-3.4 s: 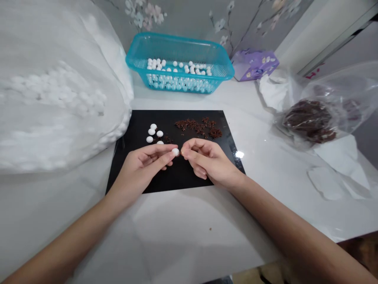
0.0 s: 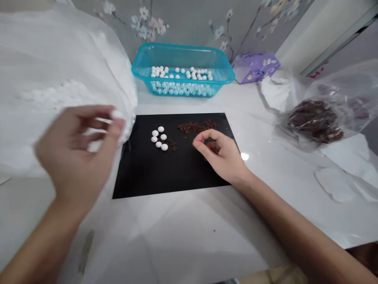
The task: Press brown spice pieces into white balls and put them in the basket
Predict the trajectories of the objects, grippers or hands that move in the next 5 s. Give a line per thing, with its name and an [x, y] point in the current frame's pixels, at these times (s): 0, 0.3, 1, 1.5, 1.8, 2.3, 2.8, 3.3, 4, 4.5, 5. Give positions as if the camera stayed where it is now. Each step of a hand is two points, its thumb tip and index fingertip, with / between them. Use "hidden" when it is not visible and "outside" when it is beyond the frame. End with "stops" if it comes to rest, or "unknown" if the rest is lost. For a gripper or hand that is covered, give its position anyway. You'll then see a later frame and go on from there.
white ball: hidden [176, 152] [178, 157] [179, 158] [180, 159] [180, 160] [180, 161] [178, 160] [153, 151] [152, 141] [152, 141]
brown spice piece: hidden [189, 148] [184, 156] [185, 157] [185, 158] [185, 159] [184, 160] hidden hidden hidden hidden
right hand: [196, 142]/[197, 144] [192, 145]/[192, 152] [185, 155]/[186, 159] [187, 157]/[187, 159] [187, 156]/[188, 161] [186, 158]/[188, 162] [184, 163]/[191, 163] [184, 163]/[194, 160] [203, 156]/[208, 151] [204, 155]/[204, 156] [203, 149]/[199, 149]

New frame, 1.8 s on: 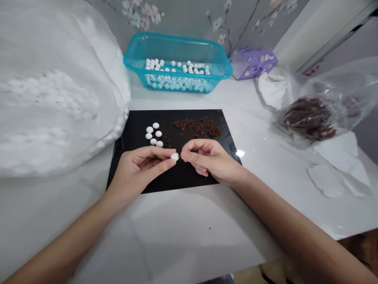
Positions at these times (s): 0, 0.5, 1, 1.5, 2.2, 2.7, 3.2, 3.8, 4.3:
white ball: [175, 157] [175, 158] [175, 159] [174, 159] [147, 149] [147, 138] stops
white ball: hidden hidden hidden hidden hidden hidden hidden [77, 116] [78, 104]
left hand: [176, 162]/[175, 155] [176, 164]/[175, 156] [175, 165]/[175, 157] [175, 163]/[174, 157] [149, 152]/[151, 148] [148, 150]/[151, 129] [75, 118]/[75, 114] [85, 119]/[81, 125] [91, 112]/[54, 82]
right hand: [182, 154]/[183, 160] [181, 156]/[183, 161] [179, 162]/[187, 161] [179, 162]/[190, 158] [199, 154]/[204, 149] [200, 153]/[200, 153] [199, 147]/[195, 147] [197, 147]/[194, 147] [191, 143]/[194, 143]

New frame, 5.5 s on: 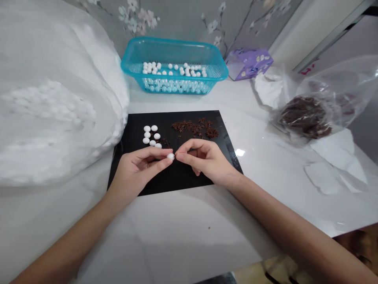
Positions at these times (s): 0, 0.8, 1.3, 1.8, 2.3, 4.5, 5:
white ball: [171, 157] [172, 161] [171, 163] [173, 158] [170, 162] [144, 139] [144, 139]
left hand: [173, 161]/[171, 154] [173, 166]/[173, 159] [172, 167]/[172, 160] [174, 162]/[173, 153] [172, 167]/[169, 161] [77, 129]/[69, 123] [77, 123]/[73, 117]
right hand: [176, 157]/[179, 158] [175, 165]/[181, 161] [174, 169]/[181, 163] [176, 165]/[184, 164] [173, 169]/[181, 168] [194, 155]/[192, 157] [194, 155]/[193, 158]

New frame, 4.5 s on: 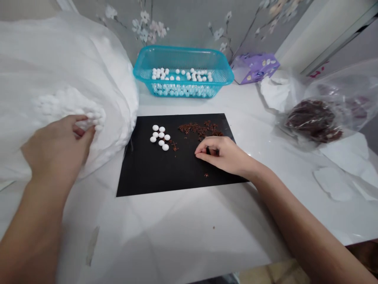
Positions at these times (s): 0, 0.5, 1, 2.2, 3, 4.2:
white ball: hidden [92, 122] hidden [178, 157] stops
brown spice piece: hidden hidden [198, 141] [183, 155] [182, 158] hidden
right hand: [200, 155]/[198, 158] [199, 155]/[198, 158] [199, 139]/[200, 143] [184, 154]/[189, 160] [182, 156]/[186, 160] [184, 154]/[186, 157]

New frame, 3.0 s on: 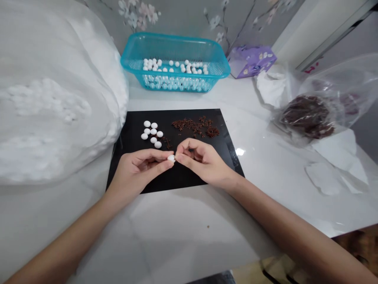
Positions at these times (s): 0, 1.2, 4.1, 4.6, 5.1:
white ball: [171, 159] [171, 158] [150, 145] stops
right hand: [174, 156]/[180, 159] [177, 153]/[179, 156] [193, 163]/[195, 167] [181, 151]/[184, 156] [179, 153]/[183, 159]

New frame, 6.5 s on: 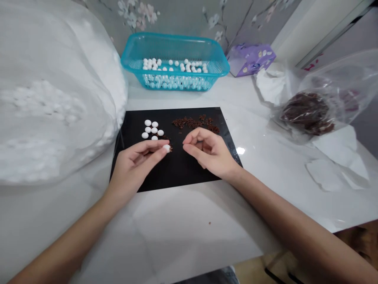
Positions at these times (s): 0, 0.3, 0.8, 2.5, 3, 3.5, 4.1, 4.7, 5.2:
white ball: [167, 148] [156, 145] [142, 141] [137, 138] stops
white ball: hidden hidden hidden hidden [169, 151] [172, 152] [172, 154] [174, 157] [174, 157]
brown spice piece: hidden hidden hidden hidden [187, 139] [183, 144] [179, 148] [178, 151] [177, 153]
left hand: [166, 151]/[167, 144] [151, 145]/[160, 138] [143, 145]/[145, 133] unknown
right hand: [184, 146]/[187, 146] [204, 133]/[203, 130] [202, 138]/[202, 137] [195, 140]/[188, 136] [190, 140]/[189, 141] [184, 144]/[190, 147] [182, 150]/[180, 144] [187, 152]/[178, 154] [186, 156]/[177, 154]

